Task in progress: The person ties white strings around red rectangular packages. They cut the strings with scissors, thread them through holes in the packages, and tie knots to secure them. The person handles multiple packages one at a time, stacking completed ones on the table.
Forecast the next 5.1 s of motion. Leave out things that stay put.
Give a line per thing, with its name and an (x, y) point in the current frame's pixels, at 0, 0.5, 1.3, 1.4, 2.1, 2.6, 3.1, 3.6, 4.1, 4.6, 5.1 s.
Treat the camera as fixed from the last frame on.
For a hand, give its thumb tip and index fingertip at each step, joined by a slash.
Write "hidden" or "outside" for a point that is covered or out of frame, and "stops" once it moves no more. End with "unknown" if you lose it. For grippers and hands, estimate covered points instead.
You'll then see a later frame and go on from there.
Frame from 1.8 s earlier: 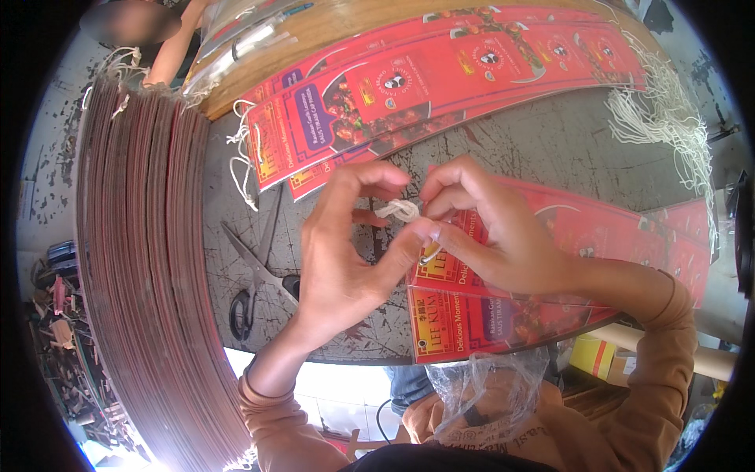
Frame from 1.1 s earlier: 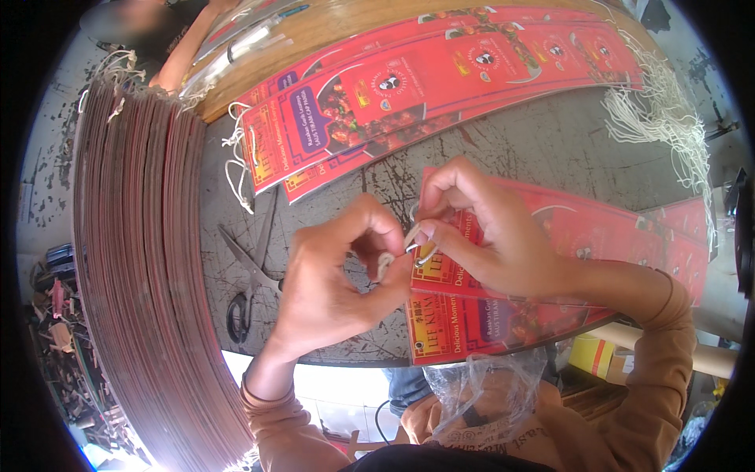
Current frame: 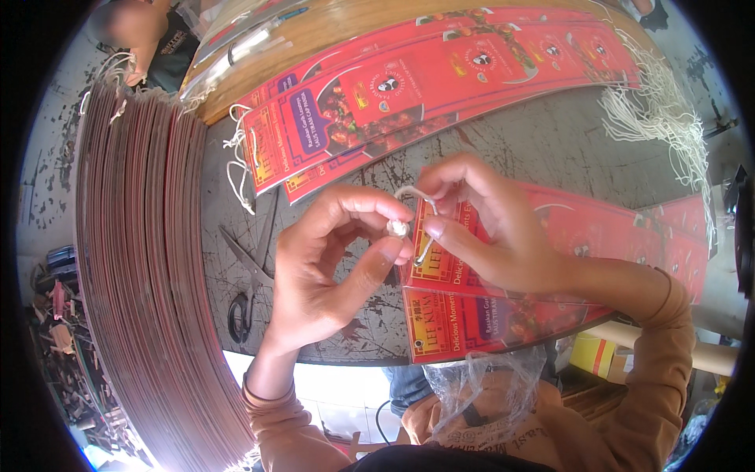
red rectangular package: (576, 241) (577, 240) (575, 239) (576, 239) (578, 251) (584, 213) (434, 47) (415, 82) stops
white string: (413, 222) (423, 225) (419, 225) (419, 230) (411, 226) (380, 187) (256, 130) (276, 150) stops
red rectangular package: (540, 316) (540, 316) (540, 316) (540, 316) (540, 316) (540, 316) (540, 316) (553, 279) (569, 257) (582, 227) (609, 225)
left hand: (397, 254)/(399, 212) (412, 237)/(408, 204) (415, 238)/(407, 211) (416, 240)/(406, 216) (395, 246)/(372, 224) (363, 227)/(336, 212) (342, 173)/(334, 156) (435, 318)/(421, 243) (445, 256)/(416, 195) (439, 254)/(430, 192) (434, 279)/(429, 201)
right hand: (426, 232)/(424, 189) (433, 238)/(436, 199) (436, 233)/(436, 219) (436, 233)/(439, 220) (615, 222)/(620, 186) (654, 187)/(659, 185) outside (628, 130)/(619, 107) (626, 134)/(626, 122) (623, 116)/(622, 101) (495, 221)/(478, 201)

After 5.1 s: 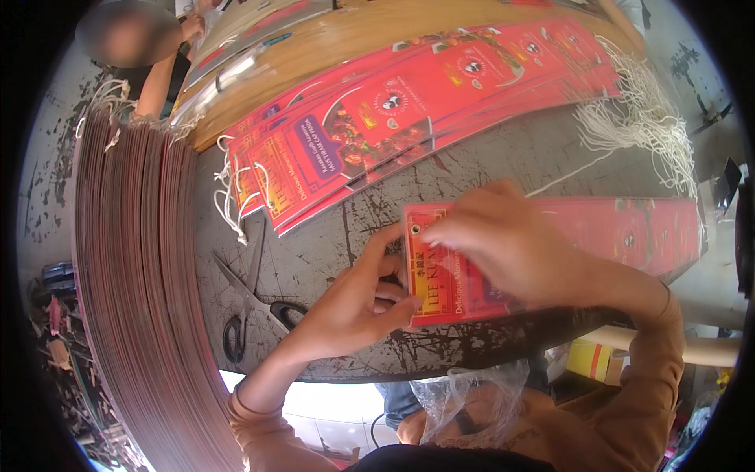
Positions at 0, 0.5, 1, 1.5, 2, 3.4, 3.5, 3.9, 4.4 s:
red rectangular package: (578, 242) (561, 245) (559, 244) (563, 246) (567, 246) (568, 246) (567, 246) (573, 247) (578, 247)
white string: (566, 177) (542, 215) (542, 214) (545, 216) (553, 214) (560, 216) (559, 216) (565, 217) (572, 215)
left hand: (413, 301)/(405, 227) (406, 307)/(407, 231) (406, 305)/(409, 231) (404, 298)/(405, 229) (399, 295)/(405, 219) (409, 308)/(410, 212) (408, 310)/(411, 214) (389, 309)/(414, 217) (410, 316)/(423, 299)
right hand: (468, 244)/(449, 227) (448, 311)/(435, 296) (452, 312)/(432, 293) (446, 310)/(445, 300) (426, 314)/(435, 300) (438, 315)/(446, 308) stops

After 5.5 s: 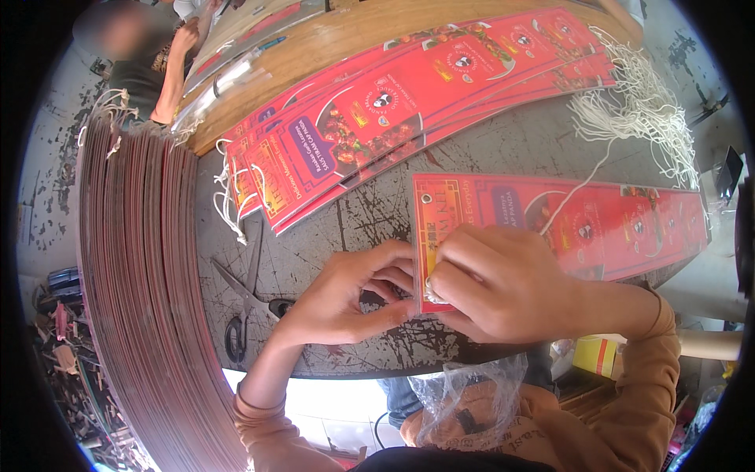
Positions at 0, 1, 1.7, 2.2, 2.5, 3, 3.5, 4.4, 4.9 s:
red rectangular package: (577, 231) (564, 223) stops
white string: (569, 198) (547, 191) (487, 223) (523, 207) (523, 207) (539, 229) stops
left hand: (409, 309)/(423, 270) (422, 278)/(410, 258) (395, 279)/(389, 278) (412, 276)/(414, 266) (417, 278)/(415, 268) (421, 280)/(416, 272) (418, 280)/(415, 273) (420, 281)/(416, 275) (391, 259)/(395, 224)
right hand: (444, 301)/(449, 284) (449, 274)/(465, 256) (499, 220)/(518, 215) (444, 280)/(430, 252) (443, 269)/(446, 257) (442, 270)/(463, 257) (437, 291)/(433, 257) (441, 278)/(435, 264) (437, 256)/(442, 247)

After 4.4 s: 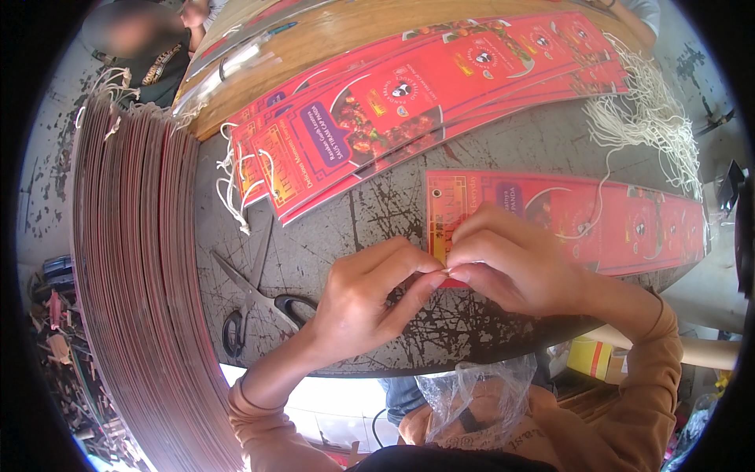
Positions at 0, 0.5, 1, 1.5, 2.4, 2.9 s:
red rectangular package: (580, 224) (580, 224) (586, 232) (593, 245) (585, 245) (584, 246)
white string: (557, 232) (560, 234) (586, 229) (591, 239) (574, 241) (574, 241)
left hand: (435, 278)/(432, 271) (404, 255)/(409, 218) (408, 263)/(406, 198) (435, 307)/(458, 270) stops
right hand: (457, 275)/(454, 261) (454, 253)/(460, 244) (477, 239)/(481, 234) (483, 300)/(486, 293) (471, 305)/(474, 302) (469, 308)/(471, 301)

